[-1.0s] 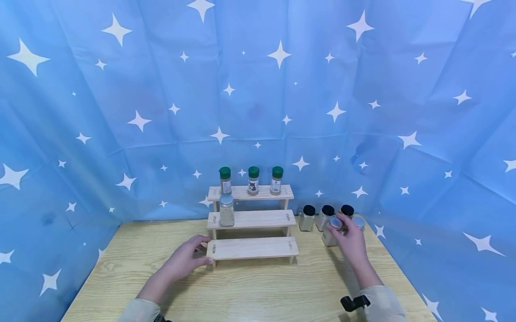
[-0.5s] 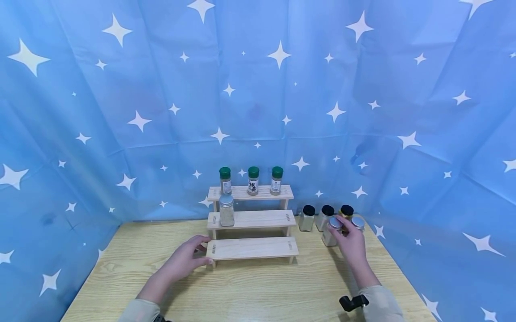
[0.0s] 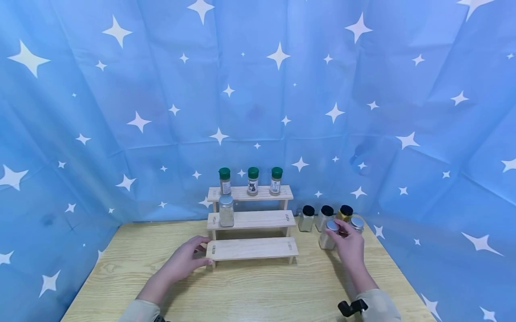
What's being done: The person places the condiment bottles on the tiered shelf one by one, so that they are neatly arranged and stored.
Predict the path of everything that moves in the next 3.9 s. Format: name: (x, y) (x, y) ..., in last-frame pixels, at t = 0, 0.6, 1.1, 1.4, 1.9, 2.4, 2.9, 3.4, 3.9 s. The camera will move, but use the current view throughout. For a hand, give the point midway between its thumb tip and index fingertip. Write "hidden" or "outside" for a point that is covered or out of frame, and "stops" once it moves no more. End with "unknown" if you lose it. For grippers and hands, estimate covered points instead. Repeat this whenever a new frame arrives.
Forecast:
silver-lidded jar of pale seasoning: (329, 234) (322, 228) (313, 219) (306, 215) (287, 210) (269, 206) (258, 207) (253, 210) (254, 211)
right hand: (337, 224) (330, 216) (321, 207) (312, 203) (291, 198) (274, 194) (261, 196) (256, 199) (256, 200)

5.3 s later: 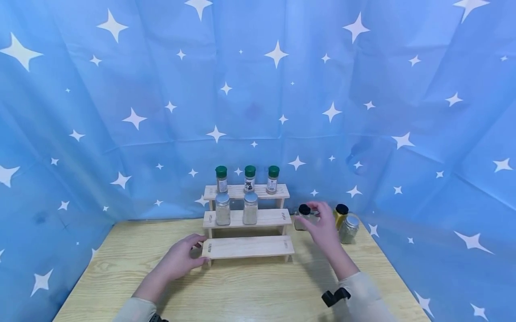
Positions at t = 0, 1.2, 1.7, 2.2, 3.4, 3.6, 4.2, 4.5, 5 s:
silver-lidded jar of green herbs: (348, 229) (348, 229) (348, 231) (343, 230) (319, 216) (314, 215) (296, 211) (288, 210) (277, 210)
right hand: (309, 212) (356, 220) (357, 221) (353, 219) (326, 206) (322, 203) (303, 200) (293, 199) (282, 199)

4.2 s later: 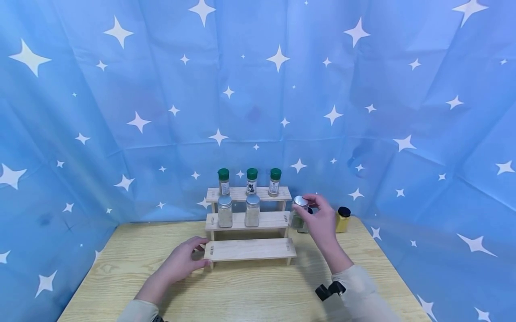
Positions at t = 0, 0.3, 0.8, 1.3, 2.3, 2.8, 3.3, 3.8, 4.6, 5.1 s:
silver-lidded jar of green herbs: (298, 213) (290, 212) (279, 212) stops
right hand: (305, 202) (295, 201) (284, 201) (280, 200) (280, 200) (293, 208) (315, 211) (313, 210) (310, 214) (314, 216)

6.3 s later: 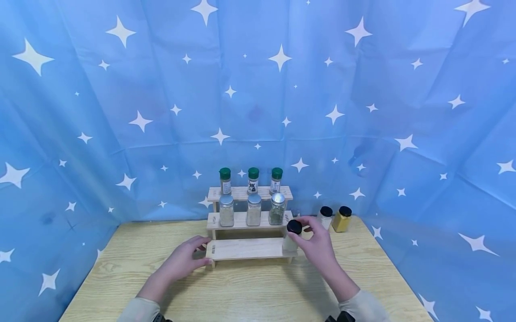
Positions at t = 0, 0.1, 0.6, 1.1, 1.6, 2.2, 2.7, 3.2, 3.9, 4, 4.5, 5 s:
black-lidded jar of beige seasoning: (291, 238) (288, 239) (264, 241) (246, 237) (232, 240) (227, 241) stops
right hand: (298, 228) (294, 228) (268, 231) (249, 228) (235, 231) (229, 232) (229, 233) (238, 236) (296, 233) (302, 231) (323, 223) (335, 214)

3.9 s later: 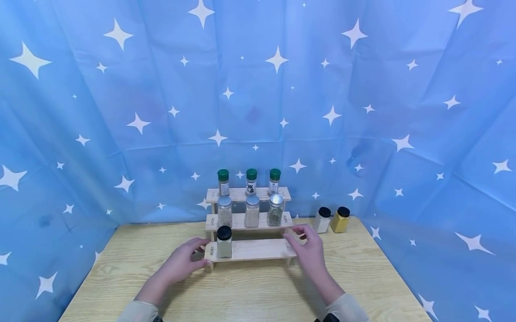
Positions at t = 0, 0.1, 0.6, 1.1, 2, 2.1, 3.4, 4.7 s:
black-lidded jar of white seasoning: (322, 220) (322, 220) (322, 220) (322, 220) (322, 220) (322, 220) (317, 232) (279, 240)
right hand: (294, 233) (300, 232) (321, 224) (333, 215) (332, 211) (332, 211) (324, 223) (286, 233)

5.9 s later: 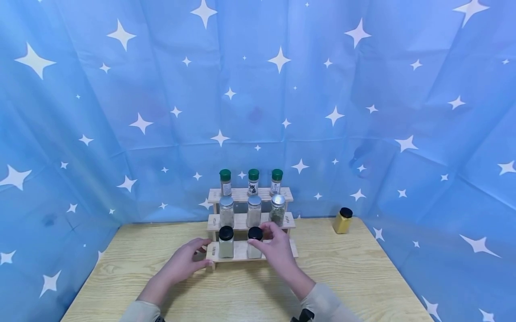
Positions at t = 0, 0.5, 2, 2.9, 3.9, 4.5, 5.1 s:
black-lidded jar of yellow seasoning: (343, 221) (343, 221) (343, 221) (344, 220) (339, 225) (320, 229) (305, 237)
right hand: (259, 235) (259, 235) (348, 219) (353, 212) (347, 216) (328, 220) (313, 227)

